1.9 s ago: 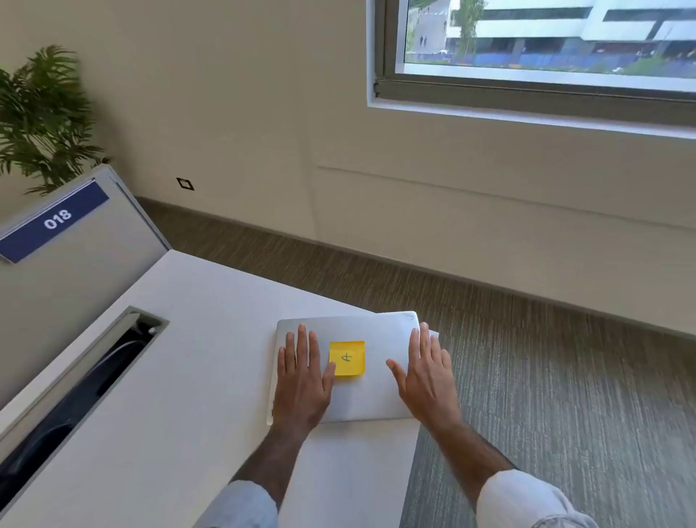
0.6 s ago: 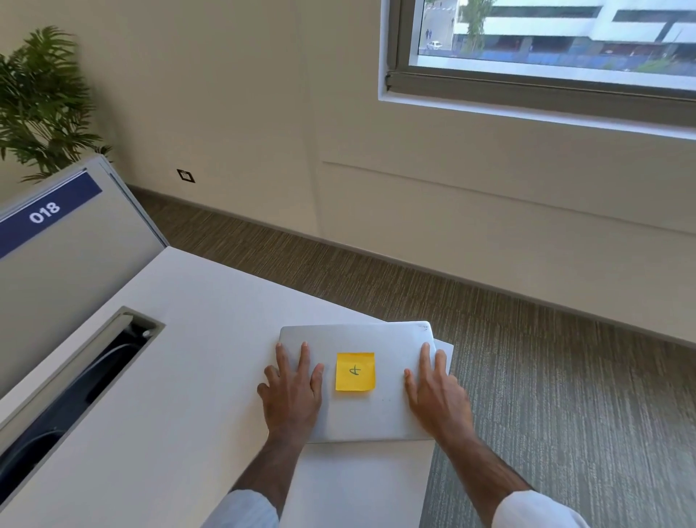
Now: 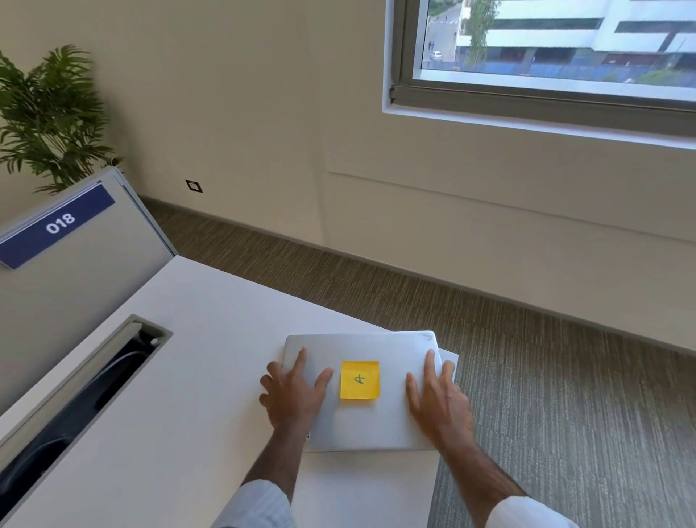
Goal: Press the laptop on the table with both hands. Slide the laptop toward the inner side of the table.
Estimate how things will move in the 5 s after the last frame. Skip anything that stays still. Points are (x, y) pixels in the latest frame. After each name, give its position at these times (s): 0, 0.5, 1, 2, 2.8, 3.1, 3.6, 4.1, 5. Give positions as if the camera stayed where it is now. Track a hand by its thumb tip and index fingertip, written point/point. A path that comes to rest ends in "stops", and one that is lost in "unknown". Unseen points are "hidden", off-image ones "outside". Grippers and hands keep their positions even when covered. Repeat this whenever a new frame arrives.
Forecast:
silver laptop with yellow sticky note: (361, 390) (363, 393) (358, 397) (262, 443) outside outside outside outside outside
left hand: (329, 369)/(302, 351) (331, 372)/(295, 349) (325, 376)/(289, 349) (216, 429)/(170, 398) outside outside outside outside outside
right hand: (412, 378)/(433, 356) (414, 376)/(434, 351) (411, 377)/(432, 351) (324, 404)/(348, 367) (201, 498)/(236, 436) outside/(178, 481) outside outside outside

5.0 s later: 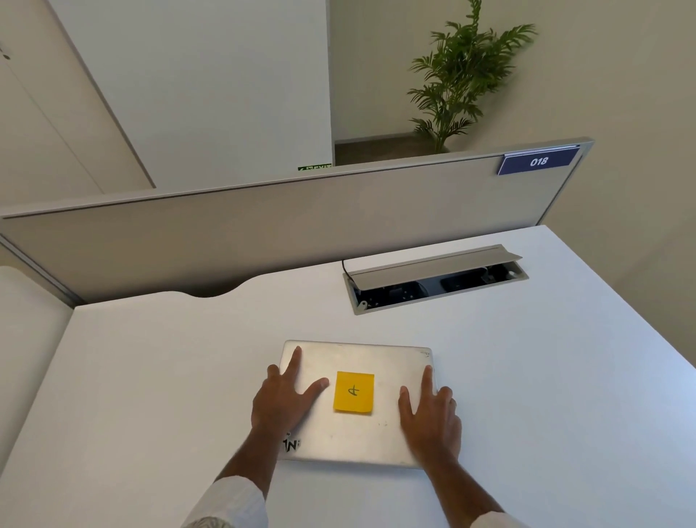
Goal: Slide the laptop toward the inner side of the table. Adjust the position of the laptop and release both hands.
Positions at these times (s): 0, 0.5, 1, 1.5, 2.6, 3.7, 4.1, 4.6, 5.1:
silver laptop with yellow sticky note: (355, 401) (354, 409) (354, 413) (354, 416) (354, 416) (357, 415) (356, 410) (347, 416) (346, 430)
left hand: (326, 377)/(295, 346) (325, 387)/(294, 353) (324, 393)/(292, 360) (321, 395)/(290, 367) (326, 401)/(295, 375) (337, 390)/(288, 363) (334, 389)/(281, 364) (321, 403)/(266, 375) (318, 419)/(266, 388)
right hand: (407, 389)/(432, 370) (406, 397)/(431, 377) (405, 404)/(429, 383) (403, 408)/(427, 389) (404, 404)/(427, 386) (402, 392)/(427, 375) (399, 379)/(425, 355) (389, 381)/(414, 355) (387, 395)/(410, 369)

